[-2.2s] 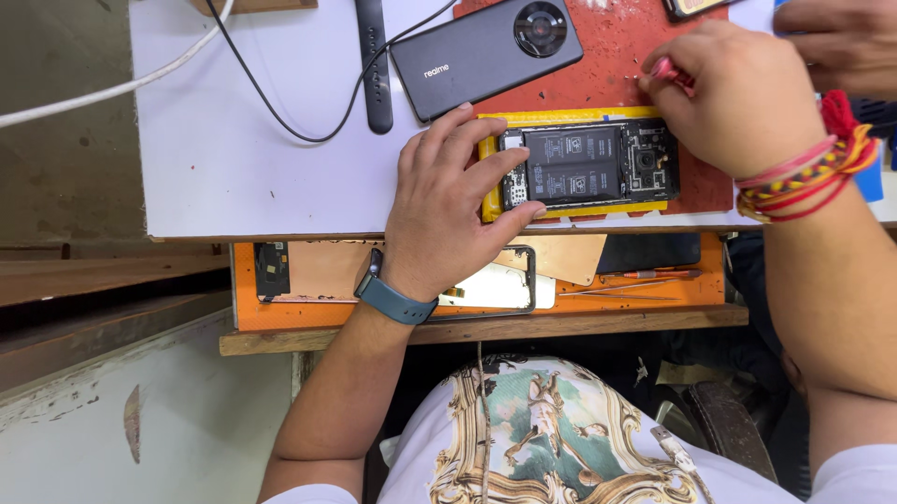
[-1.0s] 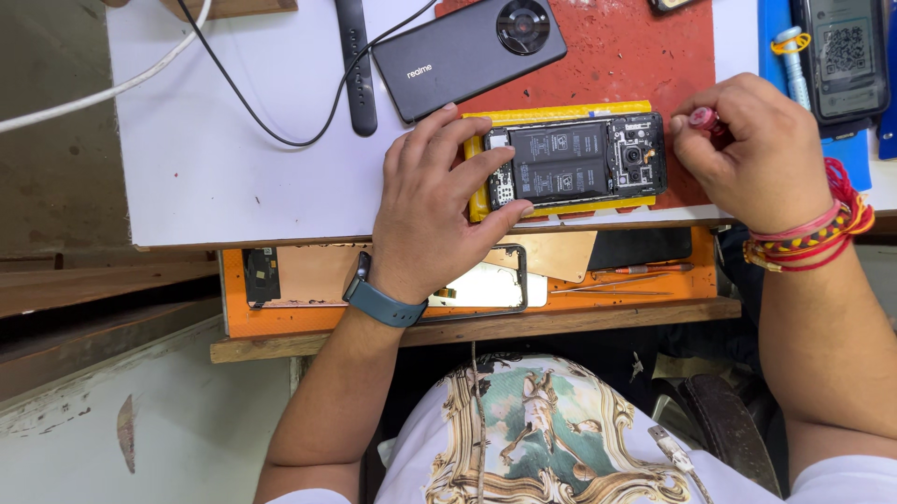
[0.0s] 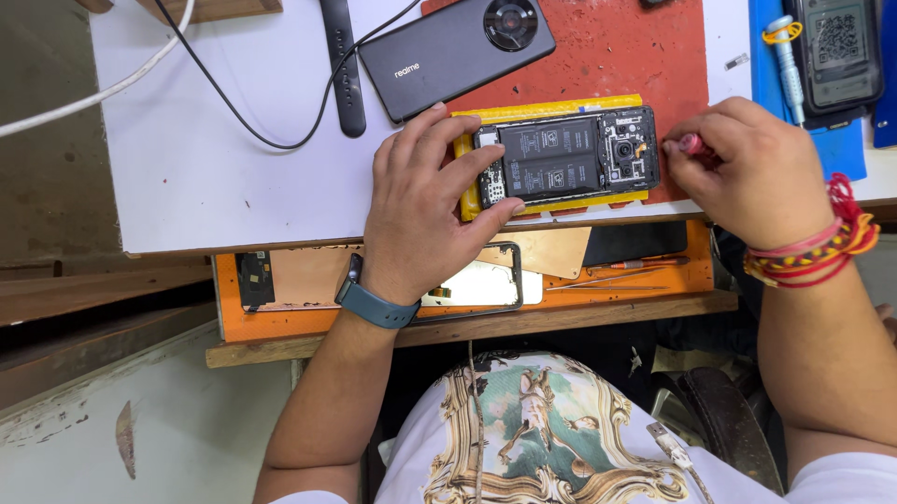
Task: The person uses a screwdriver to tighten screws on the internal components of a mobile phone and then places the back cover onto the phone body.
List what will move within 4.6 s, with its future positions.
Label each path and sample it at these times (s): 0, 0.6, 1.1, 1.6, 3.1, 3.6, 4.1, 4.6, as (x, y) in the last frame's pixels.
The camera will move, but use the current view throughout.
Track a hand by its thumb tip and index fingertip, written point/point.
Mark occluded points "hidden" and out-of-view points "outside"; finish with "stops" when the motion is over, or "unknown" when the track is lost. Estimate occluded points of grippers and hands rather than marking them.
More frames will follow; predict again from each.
red precision screwdriver: (697, 147) (710, 142) (704, 166) (690, 192) (667, 215) (660, 229) (662, 223) (772, 180)
right hand: (677, 147)/(682, 144) (680, 148)/(684, 139) (670, 168)/(681, 163) (666, 189)/(665, 171) (657, 199)/(654, 179) (651, 205)/(652, 183) (648, 193)/(652, 178) (762, 165)/(745, 160)

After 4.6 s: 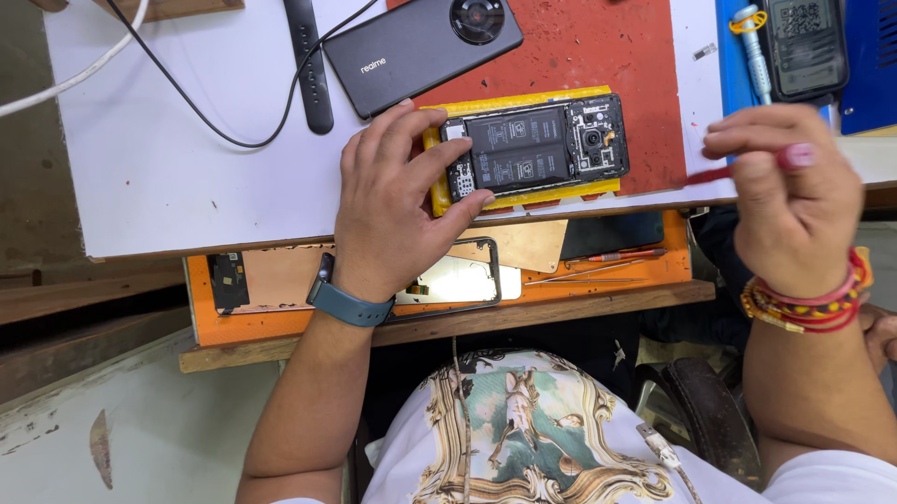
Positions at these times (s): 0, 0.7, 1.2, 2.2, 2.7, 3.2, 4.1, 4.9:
red precision screwdriver: (743, 168) (714, 158) (709, 154) (710, 140) (751, 16) (598, 34) (676, 83) (662, 93)
right hand: (733, 153)/(716, 149) (703, 140)/(706, 149) (676, 159)/(715, 126) (676, 151)/(707, 121) (716, 44)/(710, 4) (594, 47)/(603, 44) (645, 95)/(661, 89) (637, 107)/(632, 99)

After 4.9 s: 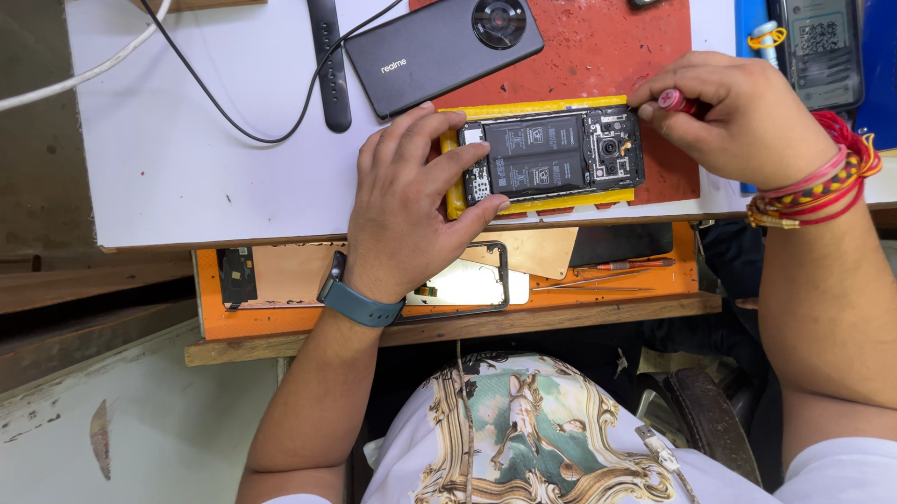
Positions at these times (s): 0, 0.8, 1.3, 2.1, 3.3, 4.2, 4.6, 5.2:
red precision screwdriver: (678, 102) (673, 79) (678, 75) (715, 73) (715, 67) (712, 62) (662, 47) (642, 67)
left hand: (503, 207)/(483, 152) (504, 208)/(474, 124) (503, 223)/(481, 133) (504, 222)/(485, 151) stops
right hand: (652, 116)/(648, 107) (637, 104)/(636, 102) (641, 95)/(636, 95) (727, 49)/(715, 68) (681, 78)/(715, 61) (679, 73)/(702, 48) (648, 44)/(639, 36) (613, 76)/(629, 68)

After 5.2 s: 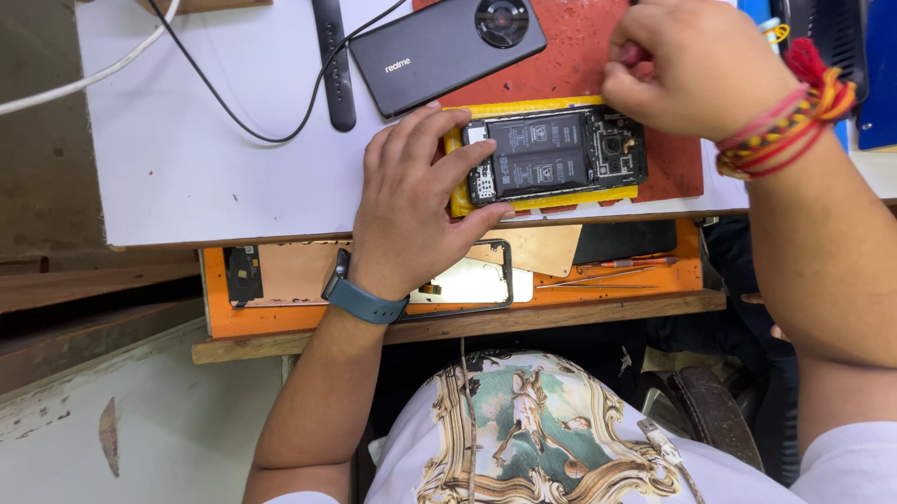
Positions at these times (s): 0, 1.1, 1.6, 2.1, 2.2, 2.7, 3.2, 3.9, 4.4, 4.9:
red precision screwdriver: (643, 64) (704, 151) (667, 161) (651, 170) (666, 167) (718, 146) (683, 143) (679, 128) (675, 136) (684, 130)
left hand: (506, 220)/(488, 149) (512, 220)/(468, 100) (512, 224)/(483, 121) (510, 223)/(488, 136) (511, 223)/(489, 136) (508, 220)/(488, 139) stops
right hand: (615, 74)/(631, 66) (671, 158)/(676, 153) (632, 164)/(640, 150) (624, 171)/(623, 151) (640, 169)/(631, 146) (720, 129)/(730, 132) (680, 125)/(694, 121) (655, 129)/(683, 108) (645, 144)/(668, 129) (653, 148)/(672, 123)

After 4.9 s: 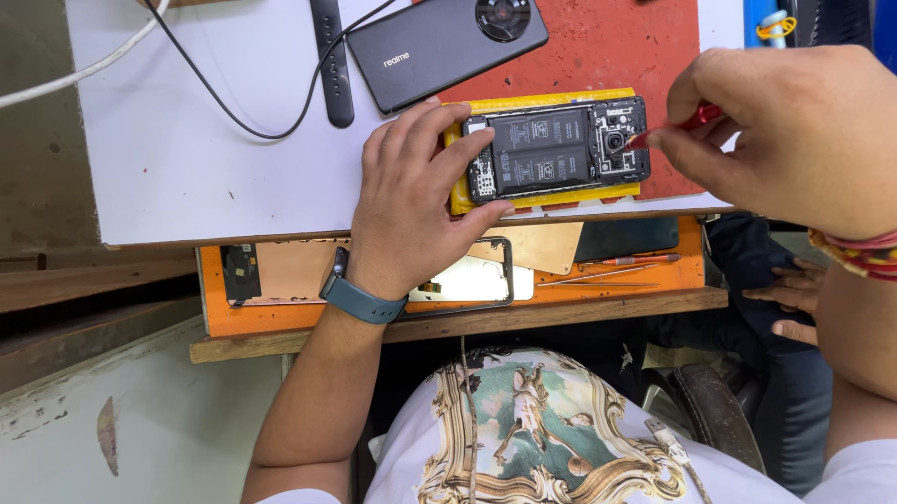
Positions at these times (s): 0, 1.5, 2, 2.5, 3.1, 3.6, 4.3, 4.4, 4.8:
red precision screwdriver: (692, 120) outside outside outside (685, 131) (682, 139) (737, 117) (732, 120) (727, 118)
right hand: (660, 140)/(680, 113) outside unknown

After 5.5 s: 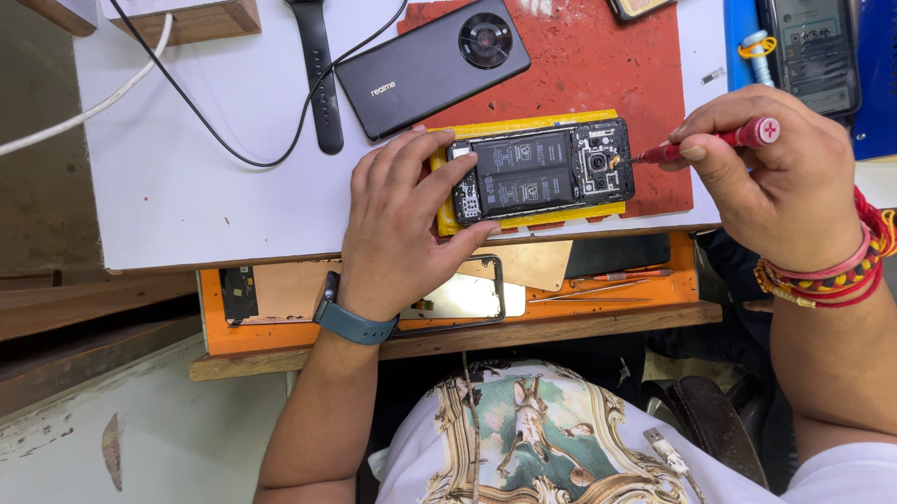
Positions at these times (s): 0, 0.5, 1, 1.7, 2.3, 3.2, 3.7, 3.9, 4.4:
red precision screwdriver: (701, 147) (685, 157) (683, 130) (706, 116) (693, 140) (705, 252) (719, 236) (717, 254) (677, 261)
dark grey realme back cover: (433, 66) (433, 66) (433, 66) (433, 66) (433, 66) (425, 53) (451, 44) (489, 187) (512, 262)
left hand: (493, 236)/(469, 161) (491, 235)/(468, 161) (488, 231)/(465, 160) (487, 230)/(465, 159) (490, 232)/(466, 156) (440, 107)/(413, 26) (431, 72)/(429, 22) (484, 245)/(483, 253) (520, 316)/(537, 319)
right hand: (680, 132)/(693, 140) (658, 170)/(673, 142) (634, 139)/(667, 115) (659, 151)/(682, 102) (665, 160)/(674, 114) (698, 252)/(752, 161) (688, 245)/(707, 181) (678, 258)/(666, 235) (635, 277)/(620, 260)

